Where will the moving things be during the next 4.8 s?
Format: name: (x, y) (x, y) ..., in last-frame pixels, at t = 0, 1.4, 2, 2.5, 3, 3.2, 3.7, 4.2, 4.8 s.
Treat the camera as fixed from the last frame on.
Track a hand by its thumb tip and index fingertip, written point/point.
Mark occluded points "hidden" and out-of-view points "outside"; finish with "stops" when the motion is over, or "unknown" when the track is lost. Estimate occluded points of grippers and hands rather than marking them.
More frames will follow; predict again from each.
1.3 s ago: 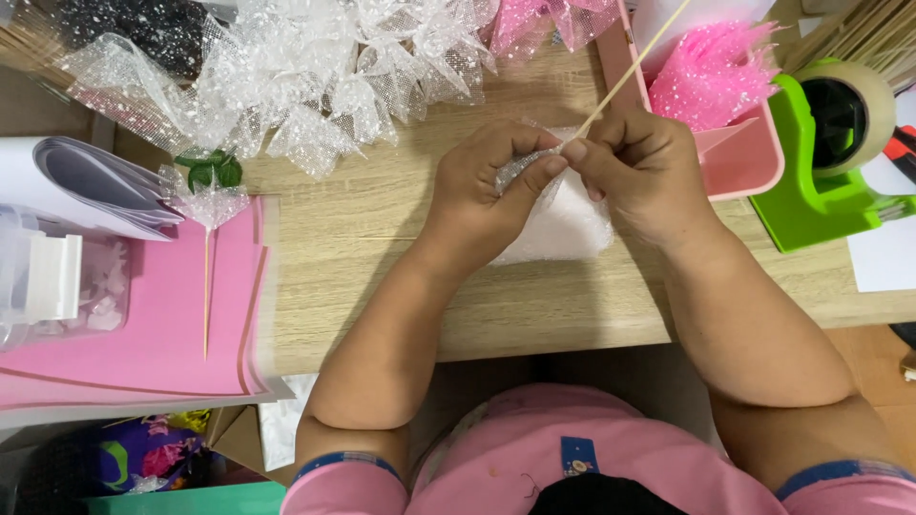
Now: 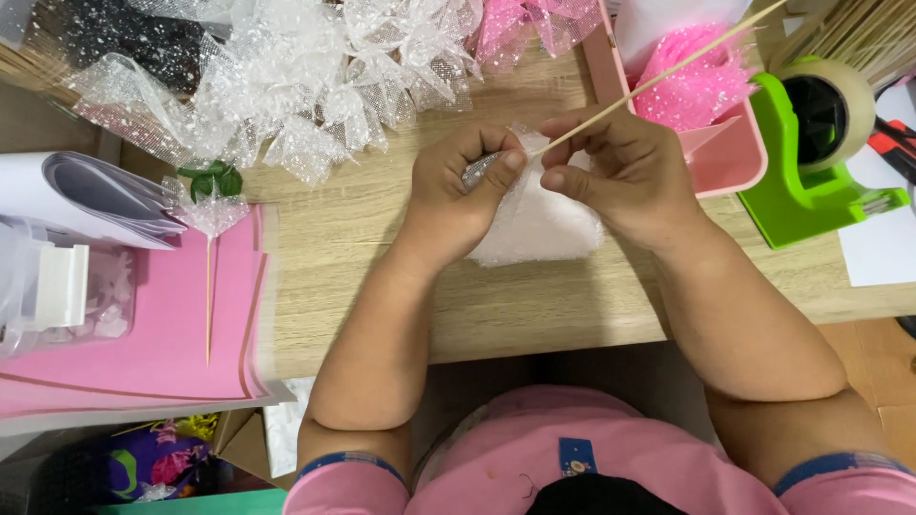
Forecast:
wooden skewer with white tulle tip: (594, 120) (624, 137) (628, 157) (644, 136) (630, 143) (624, 148) (624, 131) (608, 119) (606, 134)
left hand: (519, 153)/(517, 163) (545, 159)/(542, 156) (547, 178)/(544, 196) (595, 204)/(536, 128) (555, 168)/(547, 169) (553, 181)/(550, 181) (583, 205)/(540, 105) (556, 175)/(549, 172) (555, 188)/(557, 187)
right hand: (544, 181)/(547, 131) (553, 158)/(559, 148) (560, 178)/(556, 162) (581, 157)/(580, 147) (572, 171)/(564, 154) (570, 177)/(562, 163) (586, 167)/(580, 159) (575, 173)/(569, 135) (576, 178)/(570, 146)

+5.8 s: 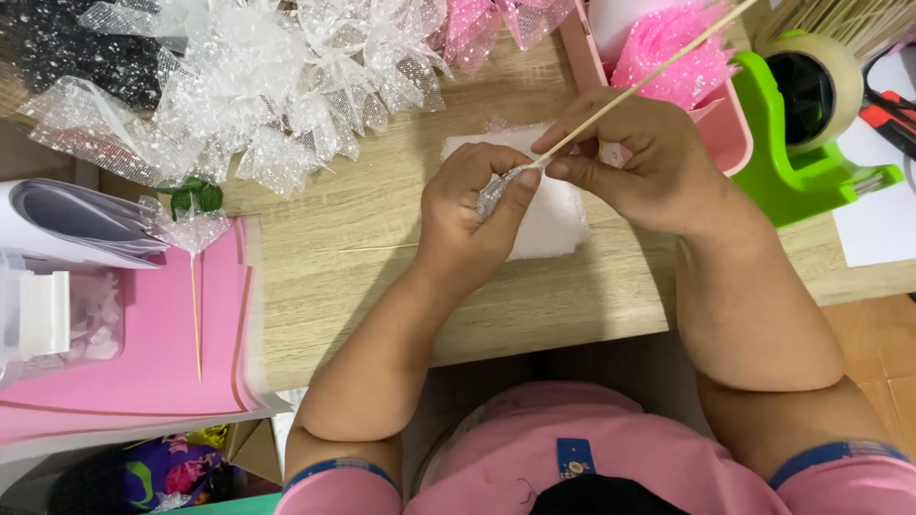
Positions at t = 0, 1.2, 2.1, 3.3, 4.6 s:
wooden skewer with white tulle tip: (587, 123) (588, 132) (588, 144) (553, 207) (567, 131)
left hand: (530, 172)/(530, 176) (543, 182)/(541, 201) (543, 191)/(553, 209) (538, 143)/(551, 153) (547, 191)/(567, 190)
right hand: (546, 166)/(543, 145) (555, 175)/(542, 160) (555, 182)/(546, 165) (549, 240)/(568, 236) (569, 173)/(560, 132)

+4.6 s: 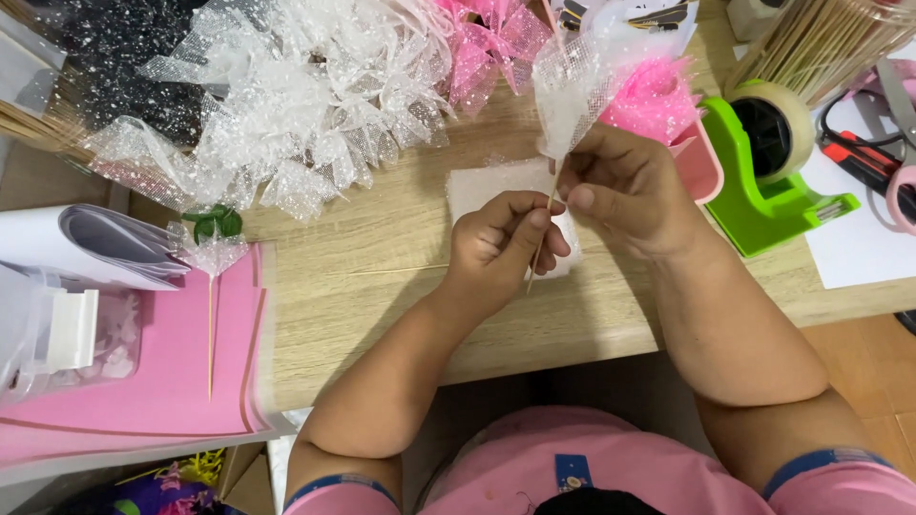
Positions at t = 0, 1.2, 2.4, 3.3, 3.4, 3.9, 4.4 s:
wooden skewer with white tulle tip: (558, 163) (162, 306) (177, 310) stops
left hand: (541, 213)/(559, 214) (158, 339)/(121, 329) (419, 201)/(430, 184) (431, 199)/(434, 165) (431, 198)/(434, 168) (419, 205)/(426, 196) (446, 205)/(443, 206)
right hand: (559, 196)/(551, 162) (549, 164)/(542, 155) (508, 284)/(496, 257) (499, 255)/(490, 242) (500, 255)/(489, 240) (501, 257)/(496, 251) (505, 218)/(520, 223)

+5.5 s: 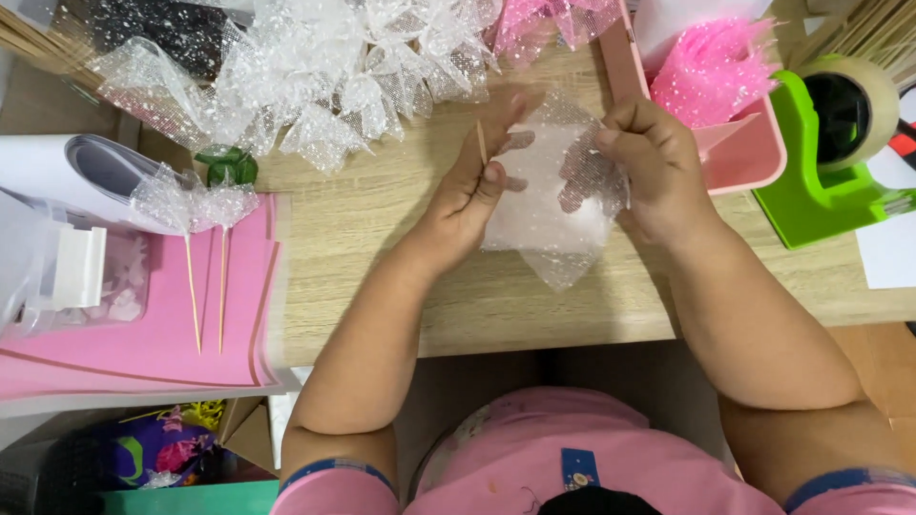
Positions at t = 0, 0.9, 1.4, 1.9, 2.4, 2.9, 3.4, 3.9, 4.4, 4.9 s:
wooden skewer: (482, 149) (738, 128) (635, 146) (627, 130) (638, 158) (635, 158) (677, 142) (722, 126) (619, 133) (538, 154)
white glitter tulle square: (558, 189) (529, 140) (520, 154) (524, 155) (533, 127) (519, 139) (535, 161) (556, 217) (489, 120) (489, 106)
left hand: (499, 167)/(516, 103) (488, 149)/(487, 102) (492, 166)/(443, 74) (510, 177)/(431, 72) (524, 186)/(489, 116) (522, 169)/(512, 181) (488, 159)/(517, 160) (512, 170)/(531, 182) (468, 139)/(468, 126) (459, 131)/(459, 113)
right hand: (605, 136)/(614, 152) (770, 119)/(779, 102) (598, 138)/(620, 116) (580, 149)/(639, 58) (574, 154)/(638, 59) (571, 160)/(637, 72) (667, 134)/(695, 65) (732, 130)/(747, 55) (613, 142)/(613, 129) (553, 169)/(558, 162)

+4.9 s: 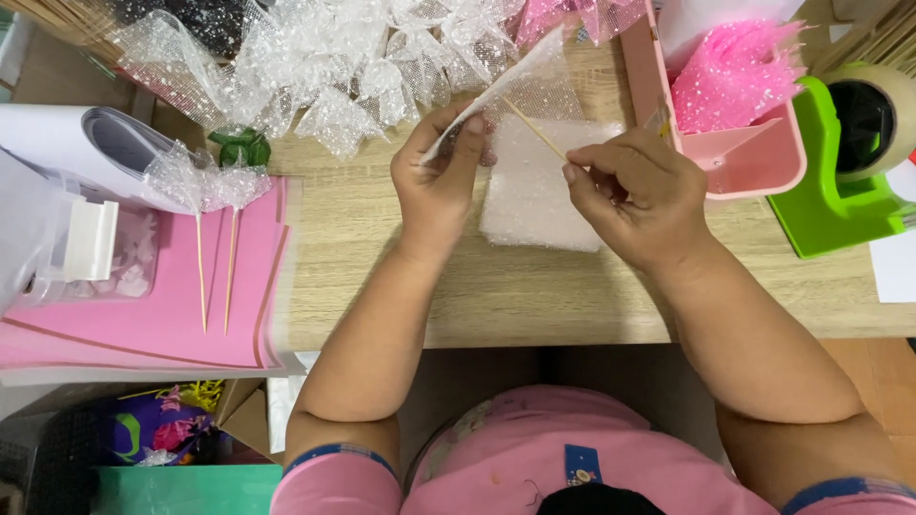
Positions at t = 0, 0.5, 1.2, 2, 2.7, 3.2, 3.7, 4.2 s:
wooden skewer: (555, 149) (548, 159) (549, 159) (536, 175) (524, 164) (487, 147) (532, 171) (573, 163)
white glitter tulle square: (508, 97) (513, 100) (514, 106) (535, 133) (590, 190) (509, 115) (560, 178) (562, 170)
left hand: (478, 121)/(478, 103) (480, 123)/(484, 104) (497, 135)/(489, 105) (500, 147)/(500, 137) (529, 199)/(551, 192) (493, 133)/(479, 123) (543, 182)/(539, 168) (519, 161)/(523, 137)
right hand: (569, 165)/(574, 158) (567, 172)/(568, 168) (565, 172)/(567, 169) (562, 185)/(563, 197) (554, 183)/(565, 198) (530, 251)/(547, 182) (569, 208)/(553, 209) (594, 167)/(637, 153)

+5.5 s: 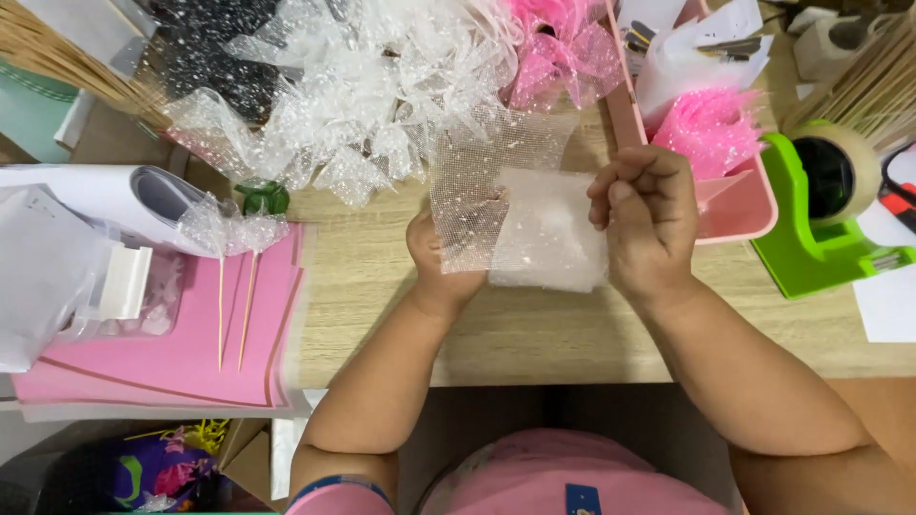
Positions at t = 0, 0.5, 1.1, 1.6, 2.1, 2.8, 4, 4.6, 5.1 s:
white glitter tulle square: (494, 183) (649, 76) outside (599, 148) (631, 319) (615, 265) (650, 309) (661, 344) (644, 320)
left hand: (505, 203)/(496, 206) (570, 137)/(564, 154) (562, 56)/(559, 71) (585, 201)/(576, 217) (592, 341)/(586, 352) (608, 289)/(605, 292) (629, 338)/(627, 330) (645, 349)/(637, 327) (647, 348)/(625, 355)
right hand: (619, 184)/(623, 163) (534, 182)/(552, 150) (588, 56)/(584, 45) (610, 186)/(607, 209) (612, 332)/(608, 351) (622, 270)/(630, 275) (638, 312)/(642, 300) (654, 350)/(665, 362) (636, 313)/(662, 323)

